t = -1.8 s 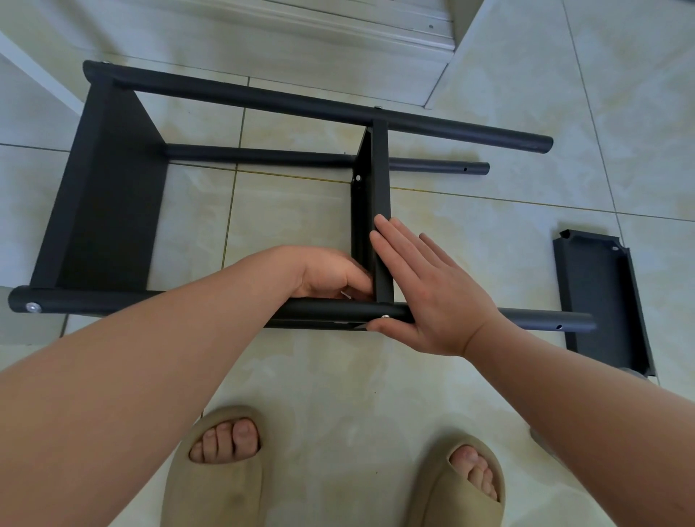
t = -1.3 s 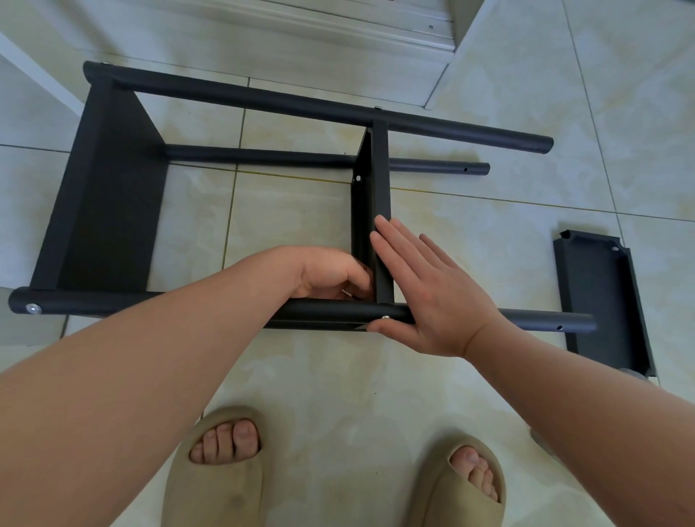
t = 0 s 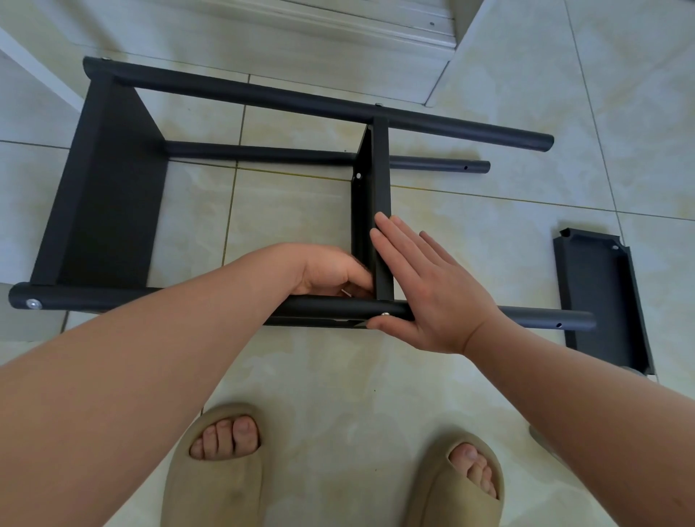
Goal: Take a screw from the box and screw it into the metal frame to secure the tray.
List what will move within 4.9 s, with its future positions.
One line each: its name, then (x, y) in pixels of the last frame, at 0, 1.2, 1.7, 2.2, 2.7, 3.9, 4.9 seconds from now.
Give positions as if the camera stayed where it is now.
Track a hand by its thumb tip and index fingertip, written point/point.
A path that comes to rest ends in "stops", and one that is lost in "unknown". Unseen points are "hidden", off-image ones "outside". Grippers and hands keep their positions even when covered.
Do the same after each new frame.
black metal rack frame with trays: (374, 196) (374, 196) (374, 196) (374, 196) (374, 196) (374, 196) (414, 242)
left hand: (373, 296)/(383, 305) (371, 294)/(381, 303) (364, 302)/(381, 300) (366, 299)/(375, 302) (370, 296)/(384, 305) (364, 301)/(384, 300) (351, 249)/(349, 241)
right hand: (365, 313)/(377, 230) (366, 313)/(378, 230) (365, 314)/(377, 229) (366, 314)/(379, 229) (365, 315)/(377, 230) (366, 315)/(376, 231) (476, 309)/(496, 195)

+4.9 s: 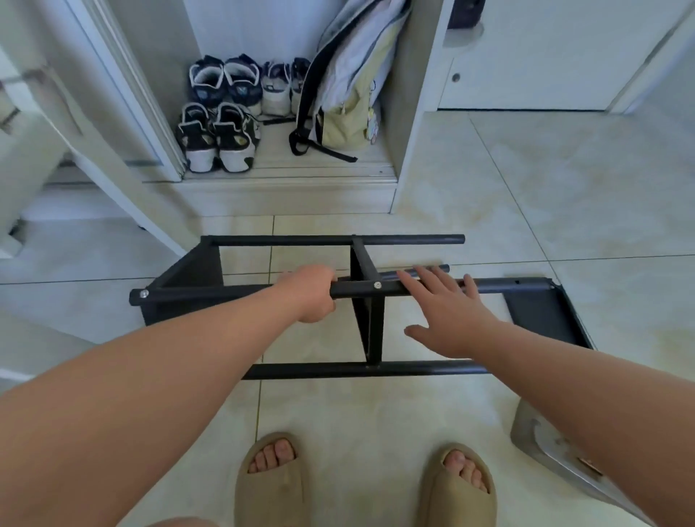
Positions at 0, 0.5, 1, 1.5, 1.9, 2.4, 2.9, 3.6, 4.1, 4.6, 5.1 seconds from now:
black metal rack frame with trays: (364, 293) (397, 318) (381, 303) (382, 309) (390, 341) (398, 325) (391, 325) (390, 340) (390, 347) (381, 311) (391, 319)
left hand: (334, 302)/(333, 298) (338, 278)/(354, 276) (325, 258)/(345, 251) (349, 275)/(350, 247) (433, 322)/(432, 297) (385, 297)/(365, 306) (393, 302)/(372, 315) (388, 321)/(378, 338) (390, 328)/(381, 350) (377, 290)/(364, 306) (516, 333)/(511, 314)
right hand: (403, 324)/(400, 265) (424, 305)/(435, 253) (403, 275)/(414, 238) (419, 313)/(426, 265) (516, 401)/(512, 342) (456, 381)/(440, 328) (431, 338)/(432, 327) (433, 358)/(434, 358) (436, 361)/(433, 357) (418, 324)/(420, 315) (566, 415)/(555, 356)

